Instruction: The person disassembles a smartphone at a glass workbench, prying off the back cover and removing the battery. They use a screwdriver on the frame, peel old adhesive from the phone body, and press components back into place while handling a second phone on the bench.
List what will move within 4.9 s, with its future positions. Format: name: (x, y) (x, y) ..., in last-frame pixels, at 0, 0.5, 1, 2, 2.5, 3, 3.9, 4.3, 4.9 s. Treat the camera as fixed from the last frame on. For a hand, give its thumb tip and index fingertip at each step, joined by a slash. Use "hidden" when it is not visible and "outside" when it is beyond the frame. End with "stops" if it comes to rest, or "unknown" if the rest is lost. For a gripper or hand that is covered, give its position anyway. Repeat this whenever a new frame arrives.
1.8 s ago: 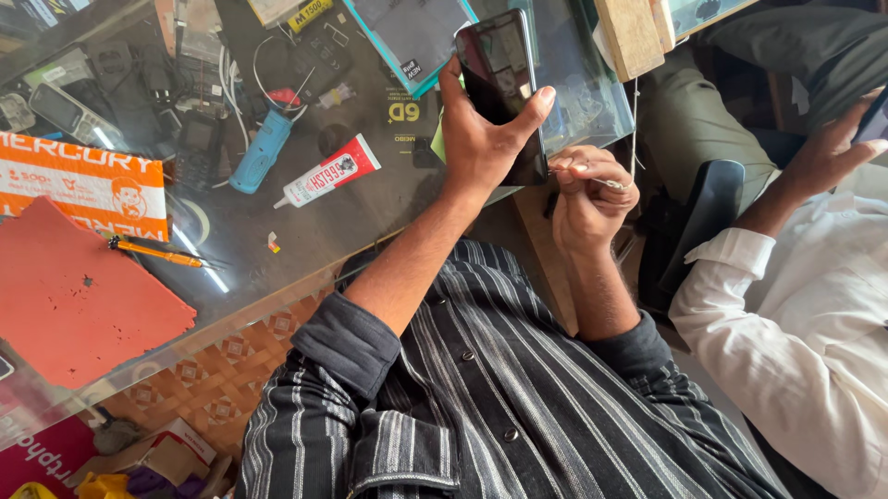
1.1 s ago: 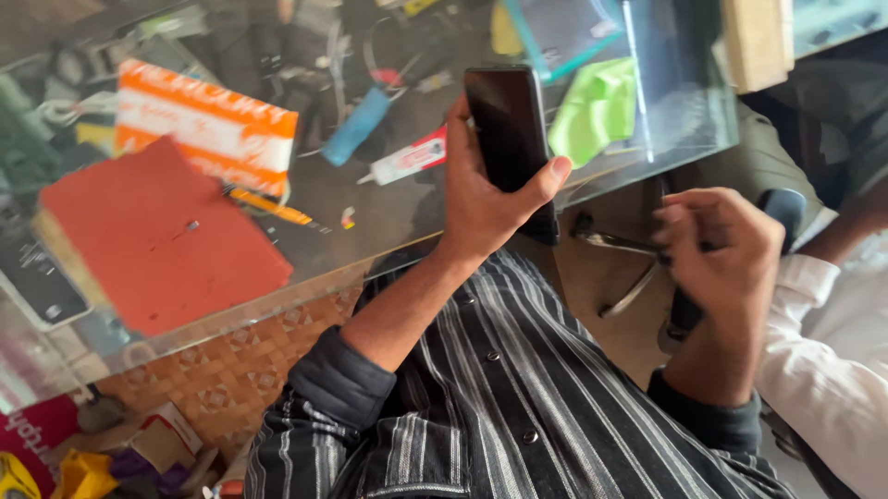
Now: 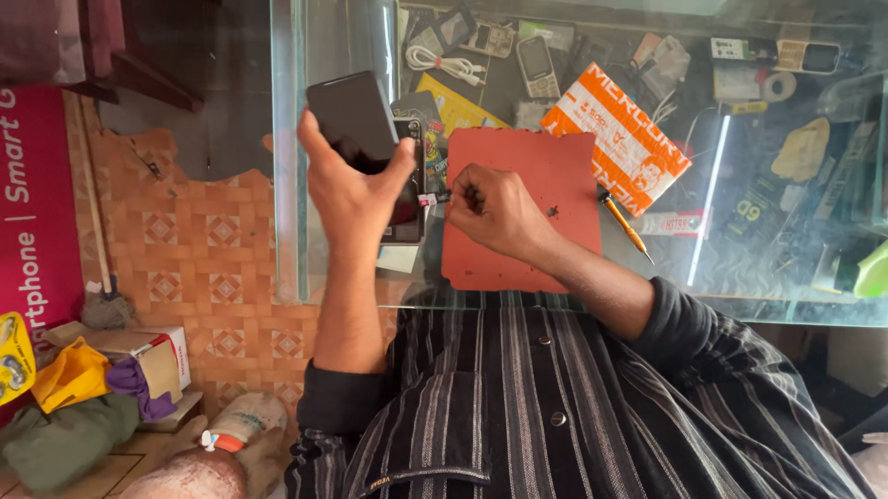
black smartphone: (361, 141) (321, 151) (465, 176) (531, 181) (537, 186) (524, 179) (533, 180) (536, 183) (546, 193)
SIM tray with red and white card: (434, 198) (408, 193) (396, 196) stops
left hand: (409, 140)/(318, 101) (363, 143)/(288, 107) (489, 177)/(456, 132) (571, 193)/(530, 132) (574, 195)/(533, 132) (563, 182)/(519, 131) (573, 188)/(530, 129) (574, 192)/(529, 128) (575, 194)/(538, 131)
right hand: (452, 208)/(464, 199) (435, 196)/(440, 195) (526, 250)/(509, 233) (550, 244)/(540, 237) (552, 235)/(542, 237) (550, 248)/(541, 239) (552, 239)/(545, 241) (559, 228)/(551, 226) (580, 200)/(572, 195)

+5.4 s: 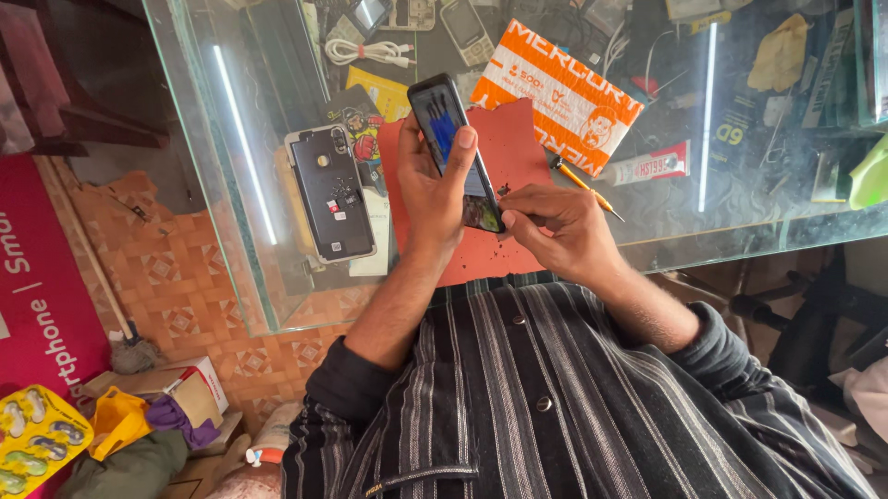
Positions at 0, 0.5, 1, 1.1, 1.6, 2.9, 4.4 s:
black smartphone: (455, 152) (467, 153) (471, 151) (474, 152) (491, 159) (510, 191) (540, 214)
left hand: (468, 134)/(445, 109) (494, 135)/(457, 107) (501, 137)/(468, 105) (507, 138)/(469, 107) (525, 156)/(470, 96) (531, 225)/(494, 136) (518, 235)/(548, 142)
right hand: (511, 220)/(499, 213) (518, 216)/(509, 207) (517, 208)/(513, 211) (517, 207)/(515, 210) (532, 169)/(528, 158) (568, 195)/(554, 182) (592, 204)/(576, 187)

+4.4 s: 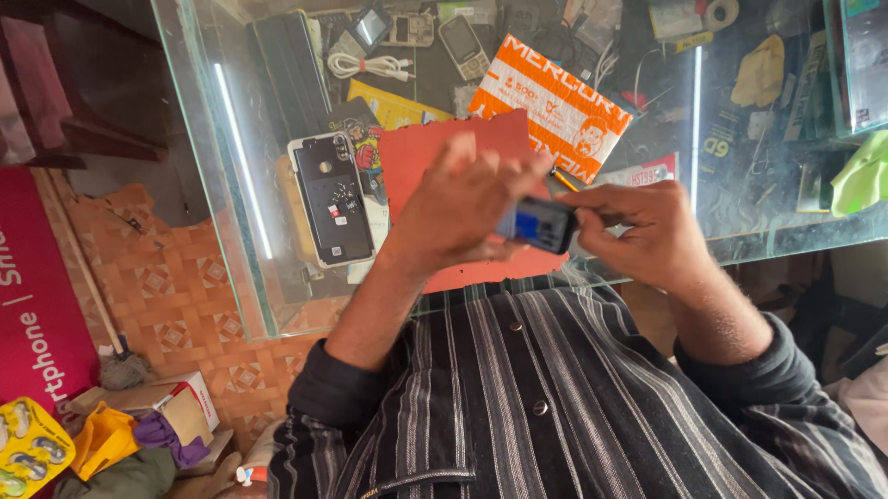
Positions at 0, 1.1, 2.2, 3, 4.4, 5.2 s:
black smartphone: (534, 223) (458, 164) (456, 173) (465, 171) (462, 165) (472, 171)
left hand: (513, 245)/(541, 153) (500, 174)/(444, 121) (428, 143)/(455, 155) (460, 165)/(455, 140) (503, 180)/(449, 125) (513, 191)/(452, 125)
right hand: (585, 213)/(569, 197) (522, 235)/(520, 213) (522, 226)/(505, 193) (542, 216)/(524, 189) (527, 235)/(521, 223) (526, 219)/(524, 198)

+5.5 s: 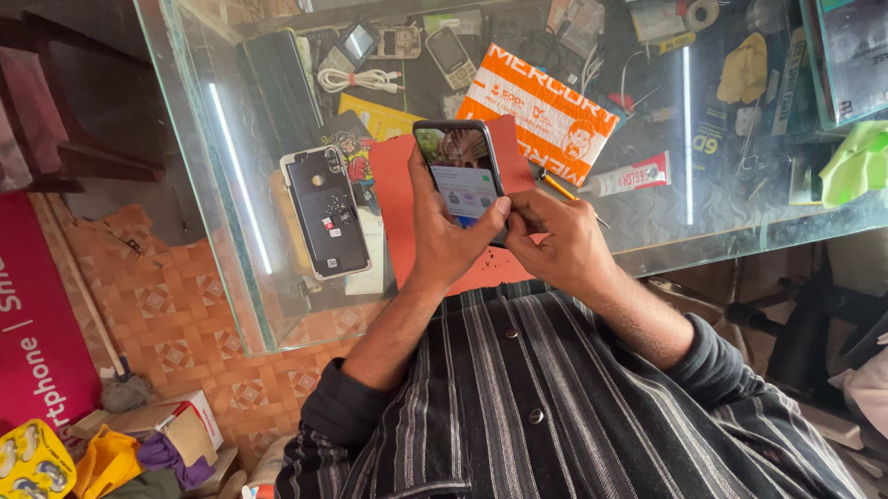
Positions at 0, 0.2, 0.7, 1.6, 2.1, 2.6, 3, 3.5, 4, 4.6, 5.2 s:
black smartphone: (463, 180) (468, 180) (483, 192) (444, 177) (452, 172) (453, 177) (448, 188) (445, 188) (479, 194) (488, 196) (498, 197)
left hand: (502, 202)/(434, 132) (503, 208)/(438, 131) (520, 222)/(458, 133) (457, 193)/(433, 128) (478, 197)/(440, 139) (485, 211)/(395, 130) (481, 220)/(410, 128) (477, 206)/(409, 119) (516, 239)/(430, 129) (515, 235)/(447, 151) (515, 232)/(458, 149)
right hand: (512, 218)/(508, 200) (513, 209)/(511, 203) (524, 202)/(523, 193) (541, 209)/(521, 187) (522, 232)/(507, 205) (524, 231)/(507, 206) (524, 223)/(514, 200) (524, 226)/(517, 210) (540, 190)/(521, 151) (544, 195)/(520, 159) (552, 184)/(538, 164)

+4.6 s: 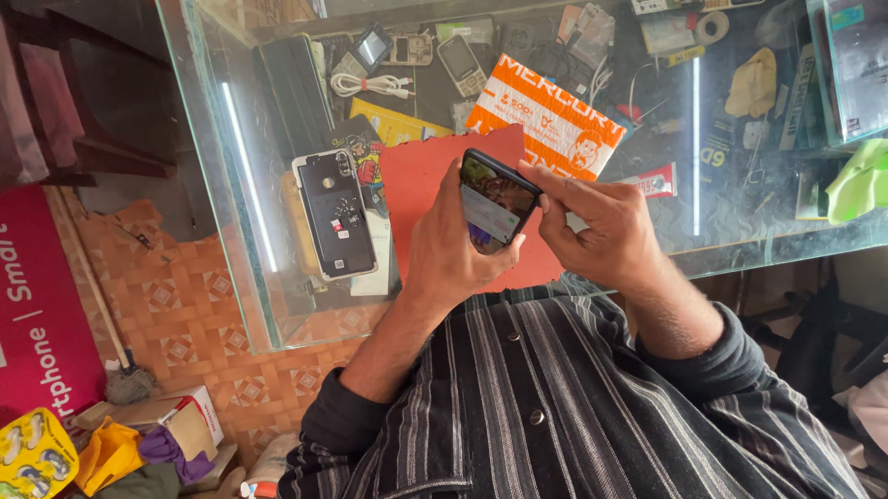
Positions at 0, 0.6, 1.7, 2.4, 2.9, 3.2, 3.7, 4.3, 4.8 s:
black smartphone: (495, 201) (507, 201) (539, 212) (564, 223) (499, 187) (441, 184) (423, 191) (430, 215) (455, 230)
black phone midframe with grey panel: hidden hidden hidden hidden hidden (468, 191) (483, 166) (551, 158) (579, 150)
orange and white Mercury packet: (545, 122) (545, 122) (545, 122) (545, 122) (545, 122) (545, 122) (545, 122) (556, 103) (554, 97)
left hand: (521, 241)/(457, 155) (521, 237)/(468, 154) (518, 250)/(520, 165) (517, 246)/(536, 170) (518, 234)/(462, 136) (482, 229)/(446, 145) (420, 190)/(438, 166) (394, 208)/(404, 183) (406, 211)/(418, 187)
right hand: (551, 202)/(528, 165) (559, 191)/(546, 171) (578, 202)/(561, 161) (572, 203)/(576, 185) (538, 154)/(520, 123) (488, 254)/(495, 198) (526, 210)/(524, 199) (599, 178)/(596, 175) (626, 177)/(623, 167)

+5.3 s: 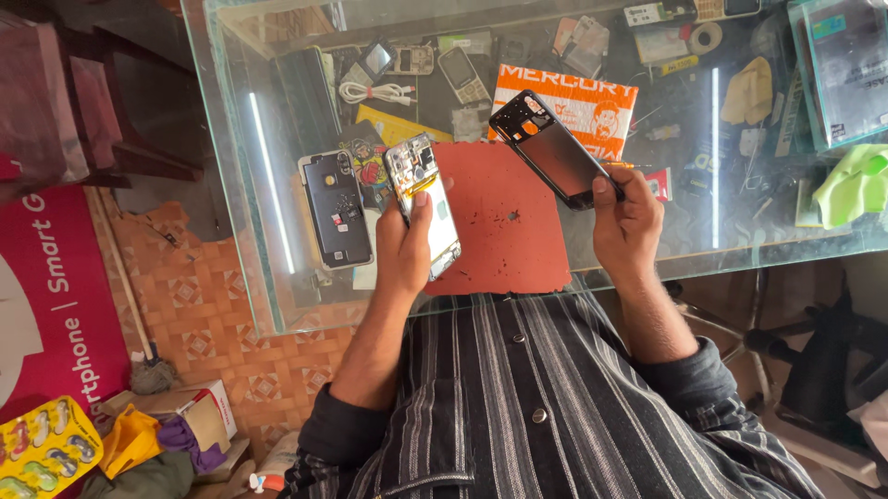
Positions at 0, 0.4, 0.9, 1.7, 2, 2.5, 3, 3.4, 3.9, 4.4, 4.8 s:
black smartphone: (425, 207) (432, 185) (411, 154) stops
black phone midframe with grey panel: (554, 150) (545, 159) (461, 206) (395, 178) (426, 198) (484, 200) (494, 223) (479, 213) (428, 178) (493, 187) (494, 182)
left hand: (421, 198)/(433, 183) (440, 179)/(414, 175) (428, 193)/(425, 181) (359, 184)/(328, 158) (387, 199)/(358, 164) (460, 194)/(433, 152) (478, 201)/(468, 162) (472, 192)/(456, 169) (388, 187)/(378, 169) (454, 211)/(455, 183) (457, 250)/(447, 233)
right hand: (600, 182)/(599, 174) (586, 187)/(586, 165) (503, 232)/(498, 206) (475, 276)/(479, 265) (574, 215)/(564, 206) (505, 239)/(509, 209) (514, 224)/(510, 223) (537, 192)/(526, 197) (506, 256)/(505, 248) (613, 186)/(612, 182) (581, 197)/(575, 185)

